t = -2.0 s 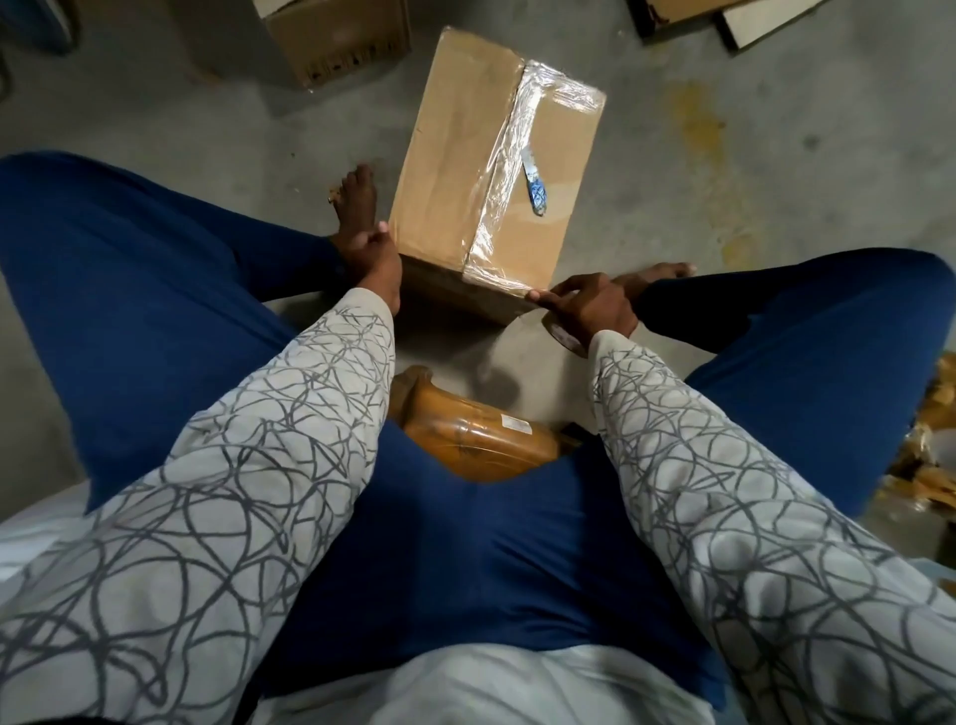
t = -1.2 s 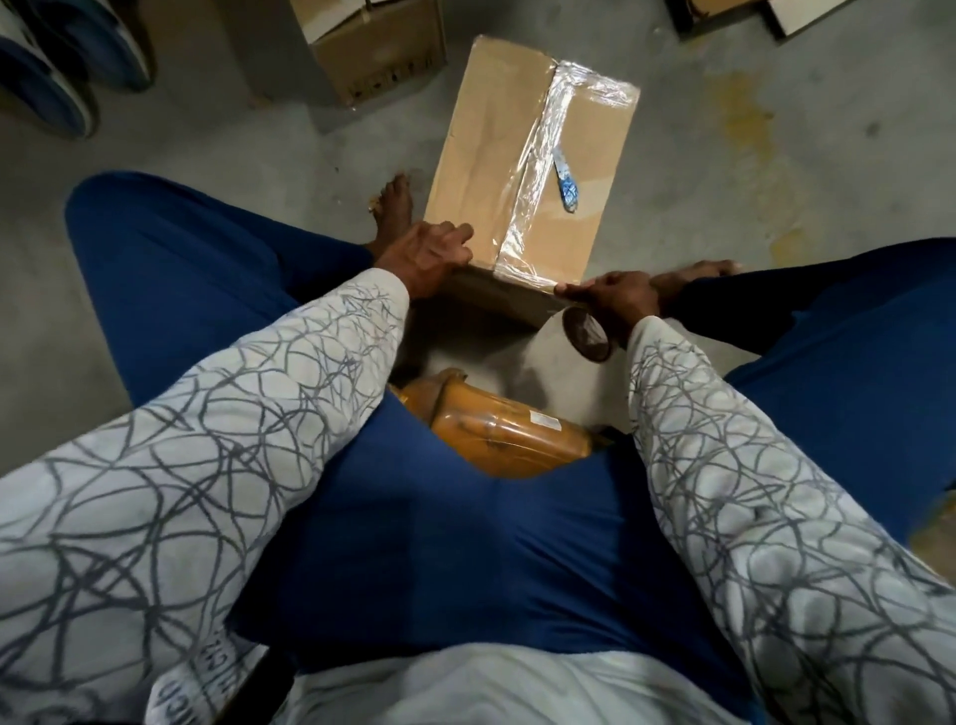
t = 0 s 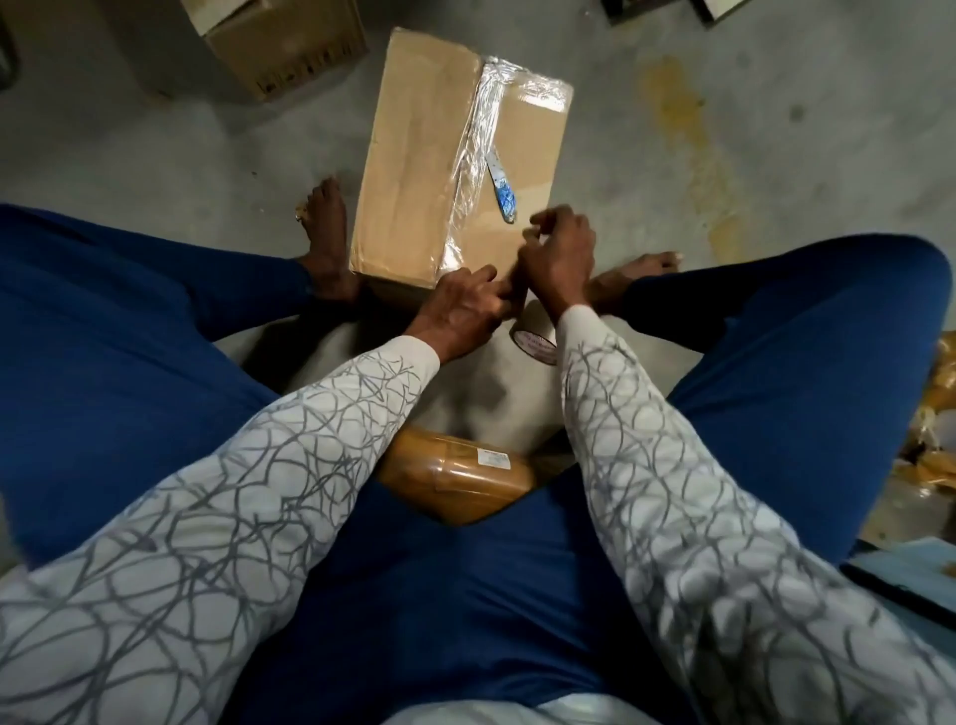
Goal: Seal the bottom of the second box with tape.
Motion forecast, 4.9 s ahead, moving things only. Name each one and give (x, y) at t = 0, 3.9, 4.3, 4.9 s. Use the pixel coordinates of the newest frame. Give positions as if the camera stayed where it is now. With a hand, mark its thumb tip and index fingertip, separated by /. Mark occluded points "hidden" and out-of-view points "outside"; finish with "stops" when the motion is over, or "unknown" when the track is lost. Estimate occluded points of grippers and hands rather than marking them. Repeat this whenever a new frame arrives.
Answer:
taped brown cardboard box: (460, 167) (471, 185) stops
roll of clear tape: (535, 338) (576, 375) (550, 379) (509, 384)
small blue-handled blade: (500, 187) hidden (520, 264) (544, 258)
left hand: (485, 320)/(499, 313) (563, 348)/(562, 356) unknown

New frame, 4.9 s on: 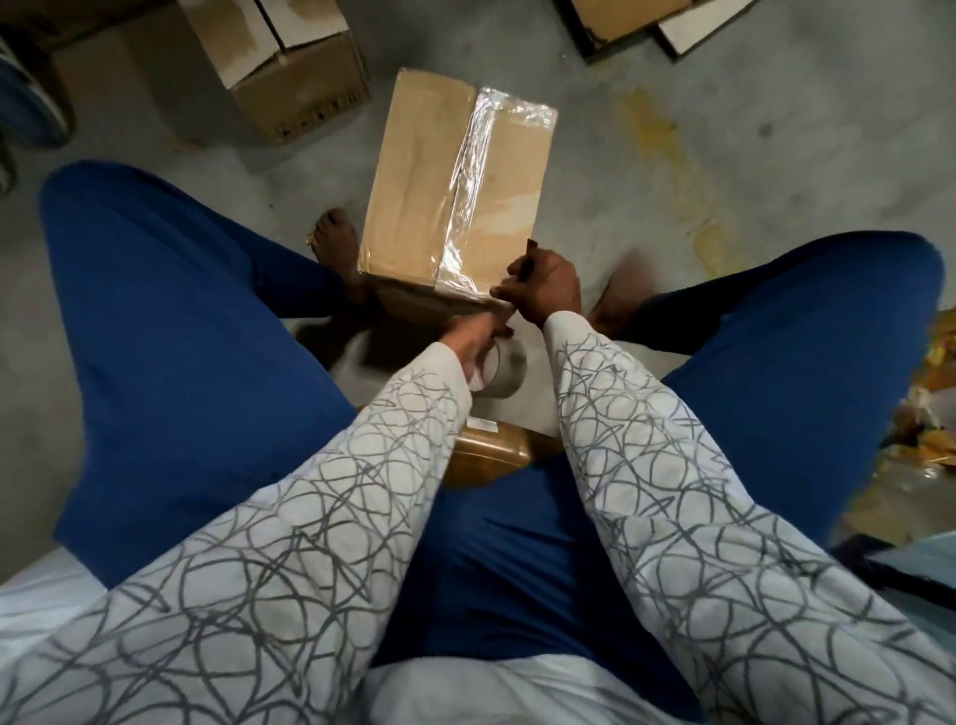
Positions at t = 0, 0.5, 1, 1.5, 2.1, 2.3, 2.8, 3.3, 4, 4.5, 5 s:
taped brown cardboard box: (457, 191) (457, 191) (457, 191) (457, 191) (457, 191) (457, 191) (457, 191) (457, 191) (452, 214) (460, 217) (460, 217)
roll of clear tape: (497, 366) (406, 267) (418, 237) (534, 137) (594, 127) (602, 125) (598, 145) (579, 166) (576, 156) stops
small blue-handled blade: (529, 257) (505, 212) (484, 214) (484, 214) (484, 214) (484, 214) (484, 214) (484, 214) (484, 214) (484, 243) (577, 172)
left hand: (522, 326)/(514, 331) (420, 223)/(406, 211) (414, 187)/(404, 195) (412, 23)/(411, 43) (388, 61)/(384, 67) (396, 51)/(394, 61) (399, 46)/(395, 63) (382, 99)/(388, 115) (431, 98)/(439, 74) (461, 216)/(476, 214) (536, 115)/(540, 111)
right hand: (495, 290)/(511, 275) (499, 226)/(514, 211) (407, 225)/(427, 253) (500, 101)/(550, 121) (552, 86)/(569, 95) (563, 79)/(581, 89) (559, 95)/(574, 109) (552, 117)/(560, 132) (529, 139)/(536, 104) (472, 254)/(507, 247) (568, 196)/(584, 182)

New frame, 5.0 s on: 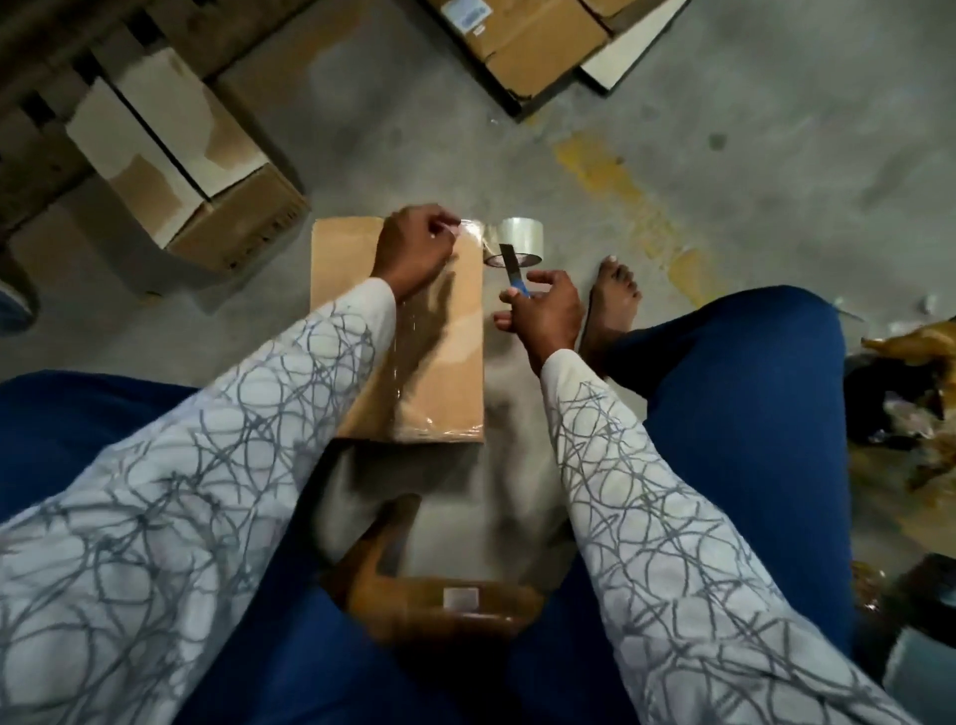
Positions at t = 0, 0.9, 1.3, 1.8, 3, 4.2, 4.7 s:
roll of clear tape: (514, 242) (540, 225) (529, 226) (526, 187) (493, 300) (443, 333) (427, 370)
small blue-handled blade: (514, 274) (519, 256) (501, 252) hidden (425, 366) stops
left hand: (456, 232)/(460, 223) (521, 228)/(523, 221) (509, 231)/(510, 222) (506, 210)/(504, 202) (421, 350)/(442, 276) (398, 348)/(369, 304) (354, 319)/(315, 282)
right hand: (510, 299)/(524, 282) (518, 267)/(522, 269) (504, 269)/(505, 266) (513, 339)/(512, 344) (494, 278)/(489, 288) (473, 303)/(435, 308) (407, 363)/(400, 368)

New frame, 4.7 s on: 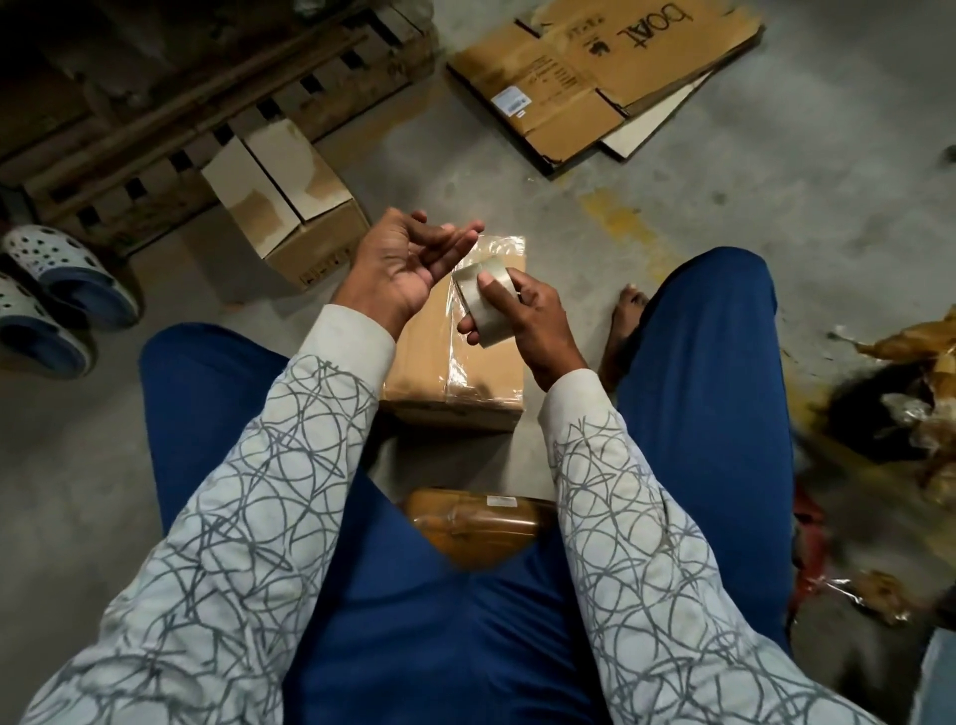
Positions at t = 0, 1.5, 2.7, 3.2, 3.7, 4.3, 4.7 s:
roll of clear tape: (490, 302) (515, 331) (499, 343) (504, 317) (497, 288) (470, 325) (450, 301)
left hand: (447, 248)/(426, 217) (455, 345)/(423, 335) (503, 347)/(503, 340) (496, 327)/(498, 309) (512, 328)/(500, 294) (488, 289)/(488, 305) (465, 313)/(443, 308)
right hand: (482, 281)/(473, 292) (474, 303)/(489, 304) (489, 302)/(502, 315) (540, 264)/(551, 275) (597, 251)/(602, 264) (565, 239)/(524, 256) (614, 249)/(584, 255)

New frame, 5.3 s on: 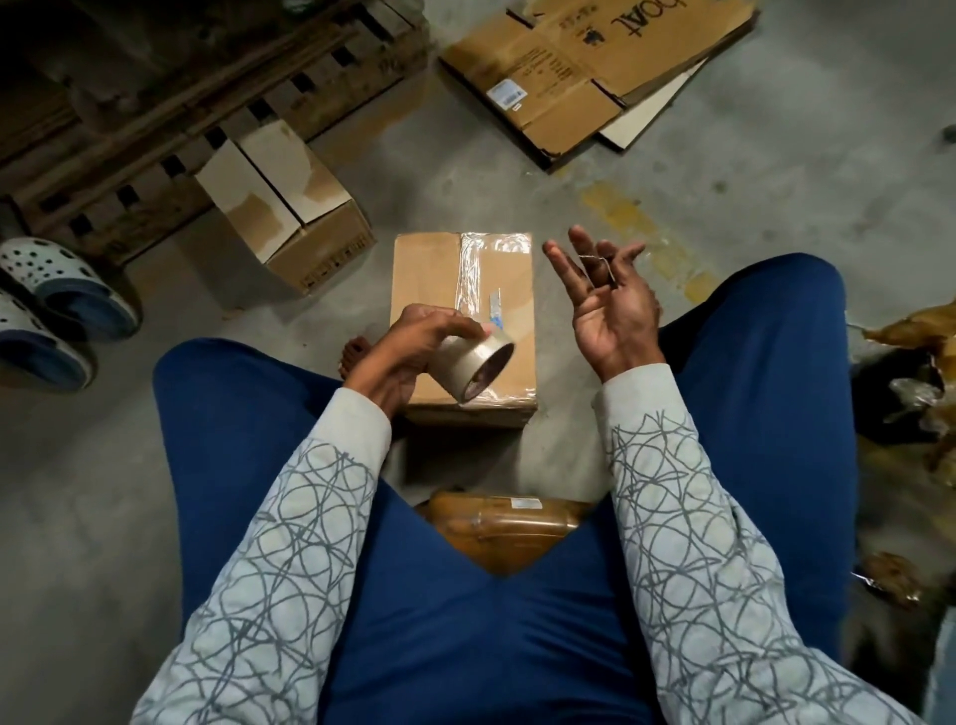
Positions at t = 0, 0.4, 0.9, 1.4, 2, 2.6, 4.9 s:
roll of clear tape: (472, 362) (418, 315) (315, 285) (304, 280) (352, 282) (402, 307) (276, 264)
left hand: (494, 332)/(480, 337) (395, 299)/(386, 289) (251, 273)/(280, 262) (259, 282)/(266, 296) (298, 261)/(341, 245) (421, 299)/(413, 290) unknown
right hand: (628, 237)/(595, 247) (662, 266)/(650, 259) (595, 270)/(578, 299) (575, 272)/(571, 248) (404, 258)/(398, 242) (439, 275)/(440, 265) (368, 289)/(363, 287)

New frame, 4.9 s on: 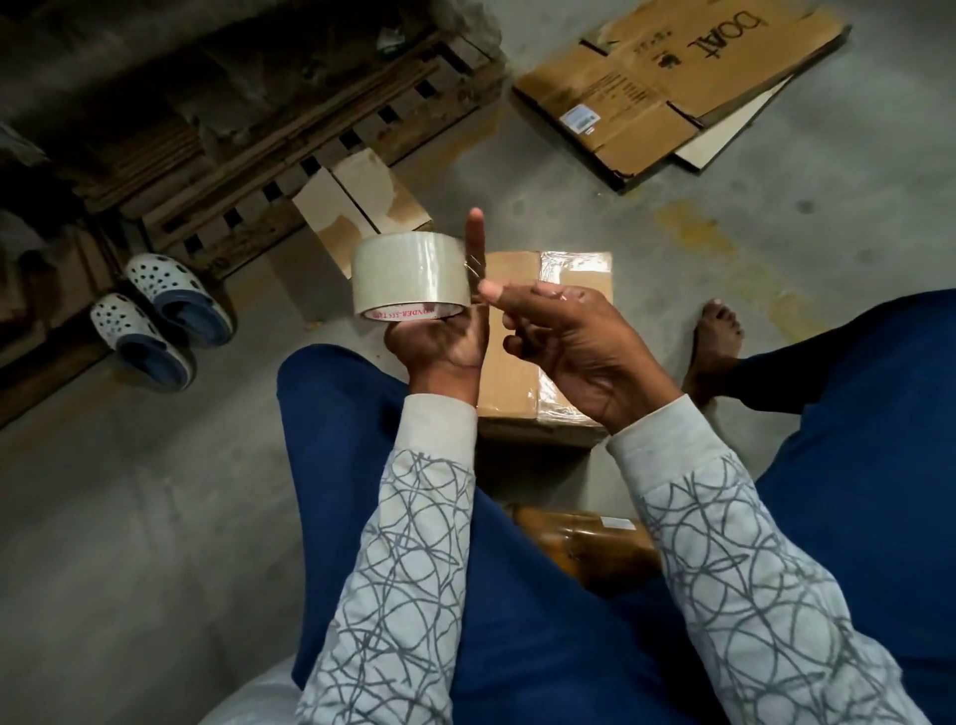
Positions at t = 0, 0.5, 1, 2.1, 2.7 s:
roll of clear tape: (411, 277) (392, 304) (503, 311) (537, 234) (576, 240)
right hand: (489, 302)/(486, 299) (488, 332)/(474, 331) (570, 266)/(570, 270) (679, 227)/(676, 229) (676, 227)/(673, 228)

